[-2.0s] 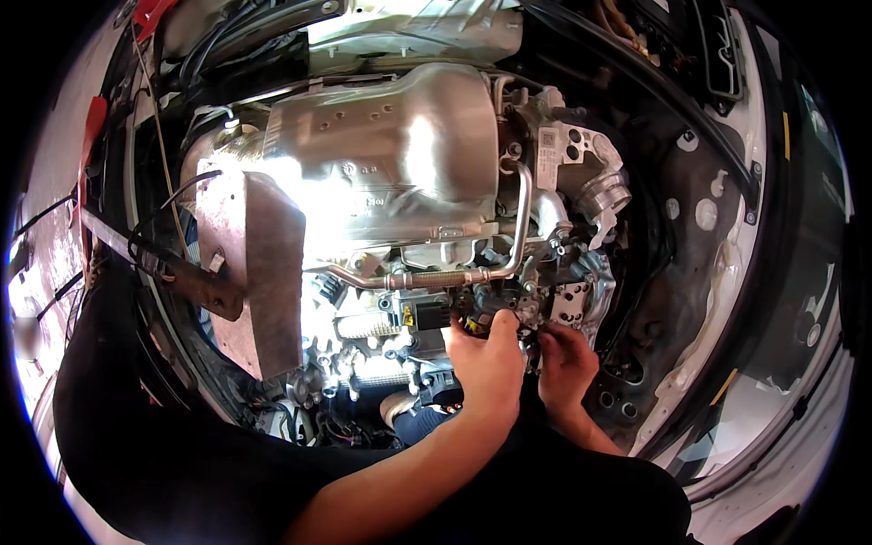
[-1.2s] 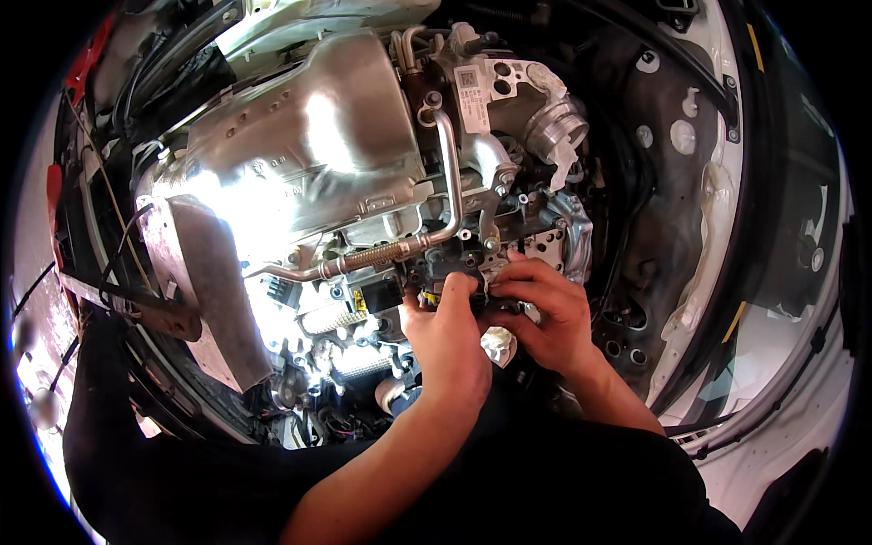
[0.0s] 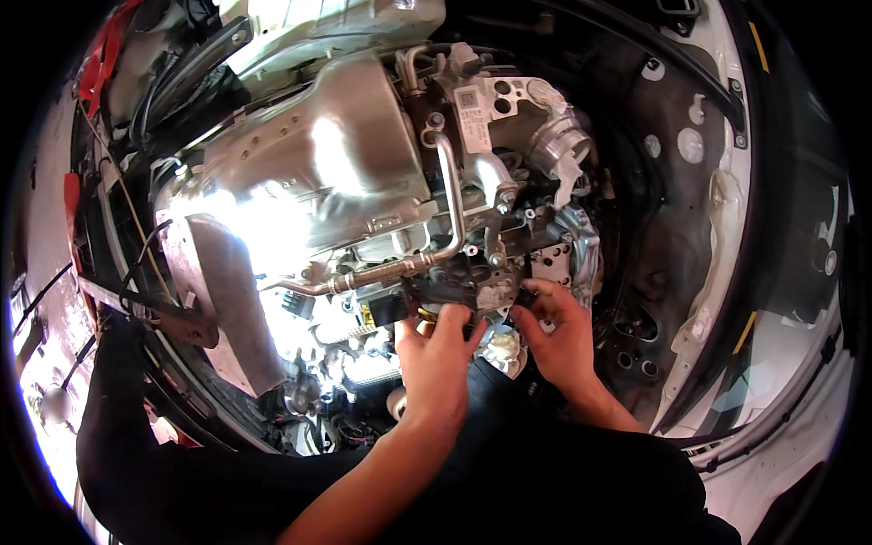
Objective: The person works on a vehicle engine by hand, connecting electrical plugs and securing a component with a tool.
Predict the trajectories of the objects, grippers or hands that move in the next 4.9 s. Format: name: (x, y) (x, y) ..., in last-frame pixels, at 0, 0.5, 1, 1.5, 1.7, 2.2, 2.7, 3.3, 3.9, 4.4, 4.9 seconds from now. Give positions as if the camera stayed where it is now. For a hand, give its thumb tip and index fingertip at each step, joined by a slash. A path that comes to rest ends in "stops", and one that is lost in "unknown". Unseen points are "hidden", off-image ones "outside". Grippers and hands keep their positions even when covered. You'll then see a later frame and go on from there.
left hand: (459, 307)/(441, 300) (459, 325)/(454, 312) (458, 329)/(451, 314) (458, 324)/(451, 310) (462, 319)/(454, 304) (461, 320)/(455, 309) (464, 313)/(452, 304) (466, 314)/(450, 298) (466, 313)/(456, 300) (463, 317)/(447, 303) (476, 295)/(463, 293)
right hand: (515, 312)/(526, 284) (496, 323)/(503, 305) (456, 287)/(467, 280) (455, 276)/(458, 264) (452, 277)/(462, 270) (453, 276)/(470, 275) (447, 277)/(443, 262) (458, 268)/(467, 263) (464, 277)/(463, 256) (509, 314)/(522, 302) (498, 323)/(511, 310)

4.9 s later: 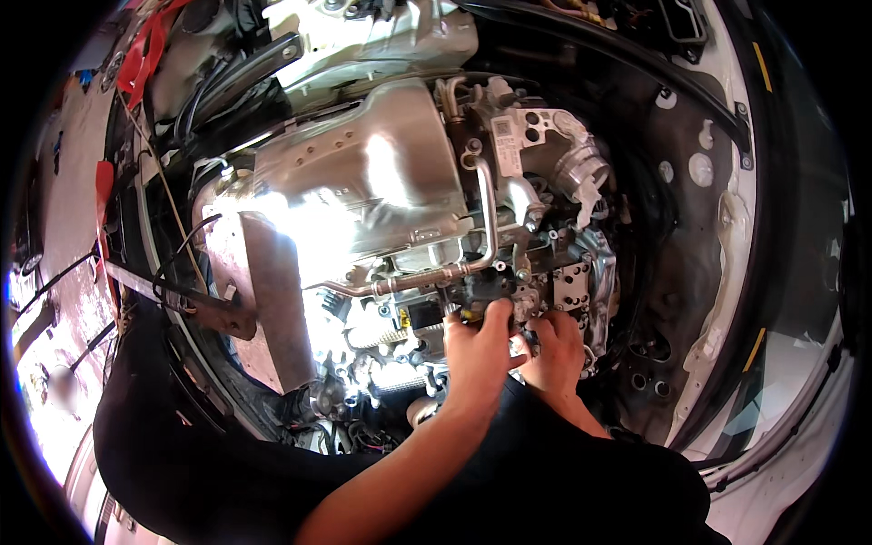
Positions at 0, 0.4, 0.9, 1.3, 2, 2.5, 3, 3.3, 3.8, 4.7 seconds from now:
black ignition coil with yellow label: (482, 298) (485, 298) (497, 297) (498, 295) (500, 292) (499, 291) (499, 291) (499, 291) (496, 287) (510, 296)
small metal socket tool: hidden hidden hidden hidden (581, 255) (554, 286) (556, 302) (553, 314) (581, 249) hidden
left hand: (503, 307)/(490, 306) (510, 276)/(490, 292) (534, 314)/(485, 311) (507, 329)/(503, 274) (528, 332)/(502, 294) (552, 313)/(549, 312) (544, 304)/(560, 305) (546, 307)/(559, 299) (524, 325)/(511, 294) (525, 309)/(490, 267)
right hand: (520, 338)/(532, 325) (536, 340)/(535, 328) (523, 338)/(534, 323) (566, 336)/(573, 315) (592, 261)/(581, 244) (562, 295)/(558, 263) (561, 322)/(560, 288) (567, 334)/(577, 296) (577, 269)/(576, 252) (529, 252)/(518, 243)

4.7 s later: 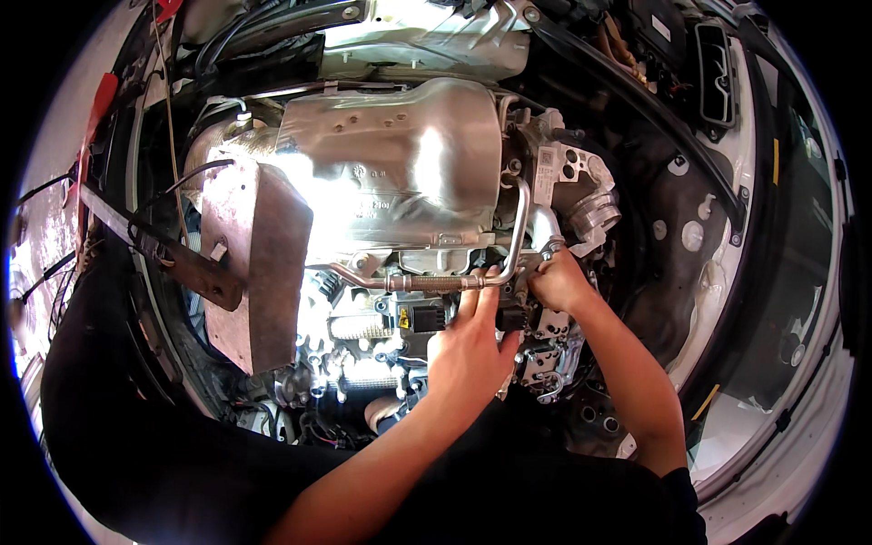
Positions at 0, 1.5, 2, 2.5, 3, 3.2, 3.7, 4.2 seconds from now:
black ignition coil with yellow label: (505, 315) hidden (491, 300) (497, 309) (508, 303) stops
left hand: (516, 329)/(491, 283) (508, 324)/(476, 295) (503, 330)/(460, 285) (490, 307)/(489, 313) (500, 300)/(493, 304) (499, 296)/(498, 299) (500, 297)/(497, 301) (513, 291)/(486, 300)
right hand: (524, 275)/(515, 265) (532, 283)/(499, 263) (520, 309)/(482, 261) (521, 309)/(489, 273) (513, 307)/(494, 262) (512, 308)/(490, 262) (512, 307)/(488, 264) (525, 305)/(495, 255)

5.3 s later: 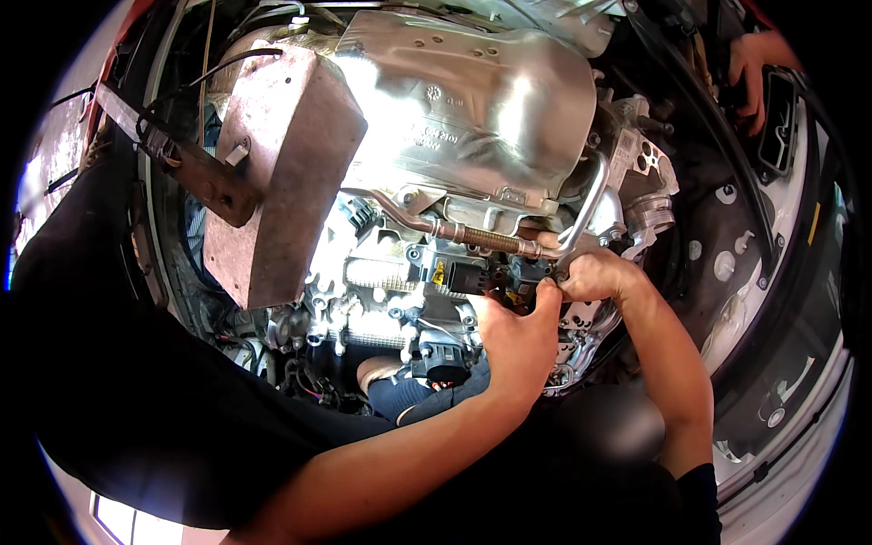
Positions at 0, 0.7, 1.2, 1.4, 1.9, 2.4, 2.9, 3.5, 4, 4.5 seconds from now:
black ignition coil with yellow label: (527, 279) (539, 285) (542, 281) (554, 271) (562, 266) (566, 259) (562, 267) (564, 270) (556, 268) (561, 258)
left hand: (549, 277)/(515, 271) (563, 283)/(522, 271) (573, 304)/(505, 274) (585, 308)/(499, 266) (586, 288)/(530, 274) (574, 299)/(537, 289) (564, 309)/(532, 293) (564, 306)/(534, 296) (554, 303)/(531, 296) (560, 298)/(528, 283)

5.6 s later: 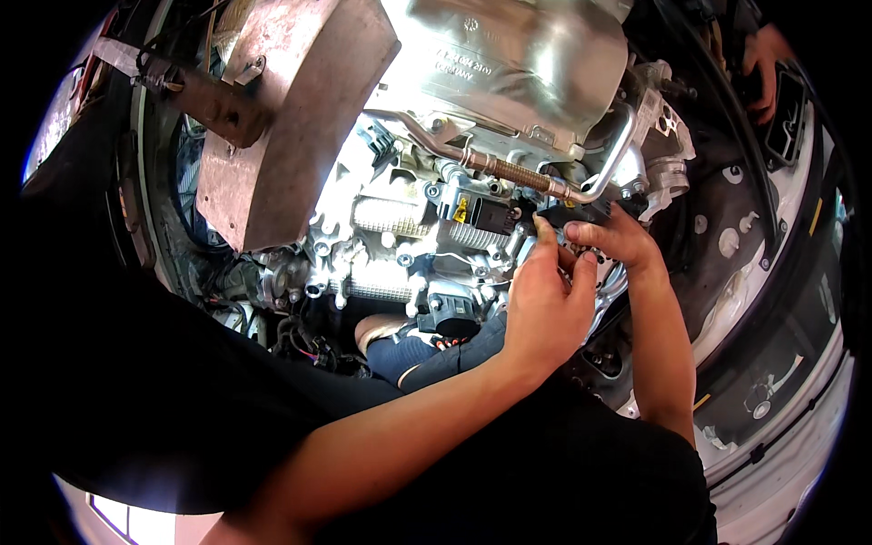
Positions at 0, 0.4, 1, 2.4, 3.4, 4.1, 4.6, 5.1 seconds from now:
black ignition coil with yellow label: (574, 214) (556, 219) (537, 227) hidden hidden hidden hidden hidden
left hand: (585, 258)/(550, 226) (555, 271)/(545, 247) (527, 259)/(551, 242) (524, 239)/(522, 212) (527, 239)/(507, 213) (548, 242)/(514, 208) (542, 243)/(516, 223) (546, 242)/(519, 217)
right hand: (567, 236)/(553, 202) (543, 252)/(532, 191) (547, 256)/(517, 192) (540, 239)/(520, 190) (540, 236)/(518, 204) (543, 235)/(519, 206) (542, 233)/(520, 213) (541, 232)/(525, 213)

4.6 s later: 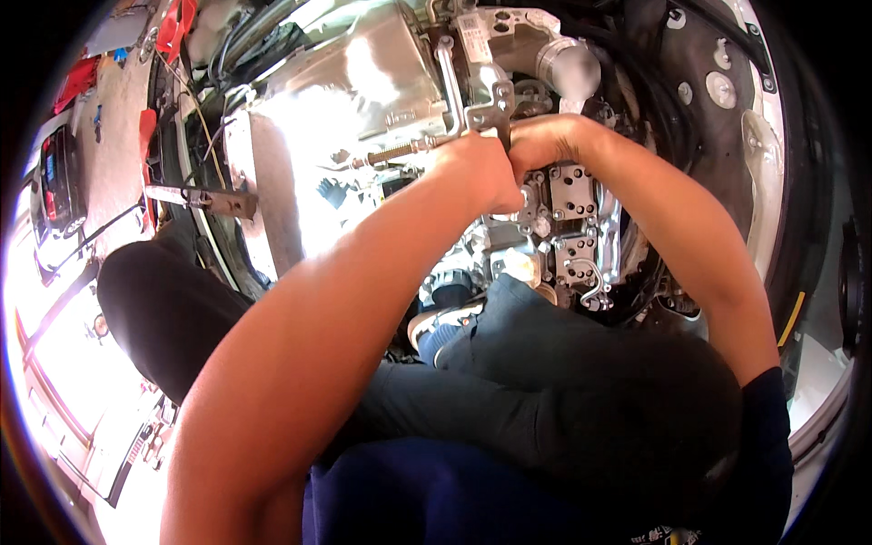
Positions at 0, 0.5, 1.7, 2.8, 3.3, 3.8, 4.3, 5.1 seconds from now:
black ignition coil with yellow label: hidden hidden (496, 179) (523, 179) (510, 188) (487, 180) stops
left hand: (499, 195)/(477, 190) (507, 192)/(480, 184) (466, 197)/(468, 162) (510, 225)/(506, 173) (493, 244)/(498, 205) (410, 246)/(403, 222) (377, 121)/(392, 120) (401, 18)/(367, 12)
right hand: (514, 188)/(492, 182) (512, 187)/(494, 179) (514, 193)/(477, 164) (547, 196)/(509, 160) (540, 202)/(510, 171) (542, 186)/(537, 149) (491, 285)/(480, 282) (542, 419)/(527, 418)

